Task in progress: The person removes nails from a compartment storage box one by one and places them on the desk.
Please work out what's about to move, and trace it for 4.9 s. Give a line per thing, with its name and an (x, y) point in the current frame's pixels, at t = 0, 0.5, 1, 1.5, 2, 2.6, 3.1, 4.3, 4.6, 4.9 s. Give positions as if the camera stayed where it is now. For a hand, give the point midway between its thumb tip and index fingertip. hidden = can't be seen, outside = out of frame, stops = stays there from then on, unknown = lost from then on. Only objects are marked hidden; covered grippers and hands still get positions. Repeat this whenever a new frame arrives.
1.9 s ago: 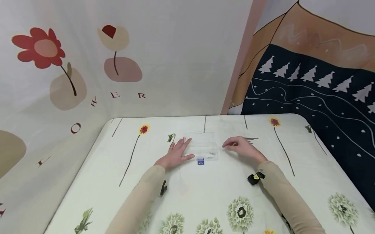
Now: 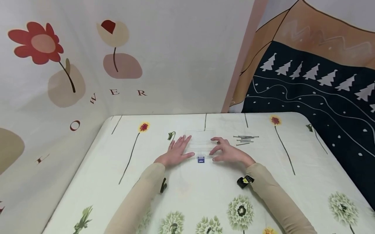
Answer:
short thin nail: hidden hidden hidden (212, 154) (212, 152) (214, 148) (220, 145) (237, 148) (241, 147) (246, 147)
right hand: (207, 159) (207, 159) (208, 159) (208, 157) (208, 154) (210, 148) (216, 146) (233, 145) (237, 145) (242, 146)

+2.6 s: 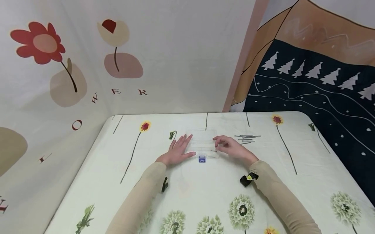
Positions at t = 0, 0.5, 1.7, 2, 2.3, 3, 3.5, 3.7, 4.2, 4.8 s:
short thin nail: (216, 148) (221, 144) (238, 147) (242, 147) (247, 147) (254, 146) stops
right hand: (212, 148) (217, 145) (234, 144) (238, 144) (244, 145) (251, 144) (253, 143) (252, 142) (240, 143) (226, 146)

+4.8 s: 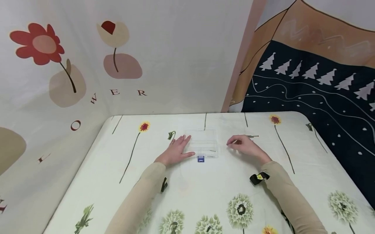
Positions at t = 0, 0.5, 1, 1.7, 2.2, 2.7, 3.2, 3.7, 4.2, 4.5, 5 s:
right hand: (224, 145) (216, 145) (209, 150) (207, 152) (206, 156) (206, 156) (206, 156) (205, 154) (204, 154) (205, 155) (207, 156)

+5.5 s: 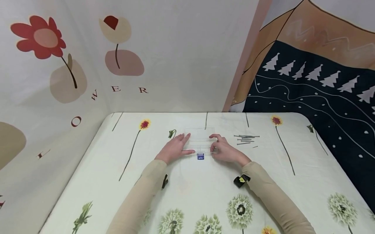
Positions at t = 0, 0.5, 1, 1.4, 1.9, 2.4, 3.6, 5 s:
short thin nail: hidden (212, 151) (213, 149) (217, 148) (223, 147) (235, 145) (255, 147) (256, 149)
right hand: (208, 155) (208, 154) (208, 150) (213, 148) (220, 146) (230, 144) (250, 146) (254, 145)

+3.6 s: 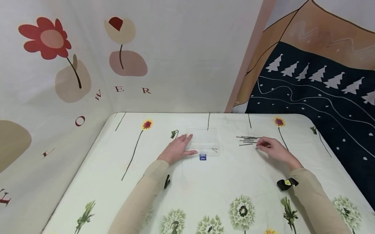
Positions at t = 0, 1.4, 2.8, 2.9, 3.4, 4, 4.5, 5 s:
right hand: (253, 147) (256, 146) (225, 144) (223, 144) (216, 146) (212, 150) (210, 154) (210, 157)

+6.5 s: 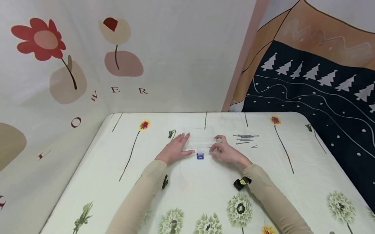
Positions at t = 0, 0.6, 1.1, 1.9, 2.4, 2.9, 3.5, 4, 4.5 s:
short thin nail: hidden hidden hidden hidden hidden (211, 150) (213, 149) (218, 146) (224, 144)
right hand: (207, 155) (208, 156) (208, 156) (206, 154) (208, 155) (207, 154) (208, 151) (213, 146) (220, 143)

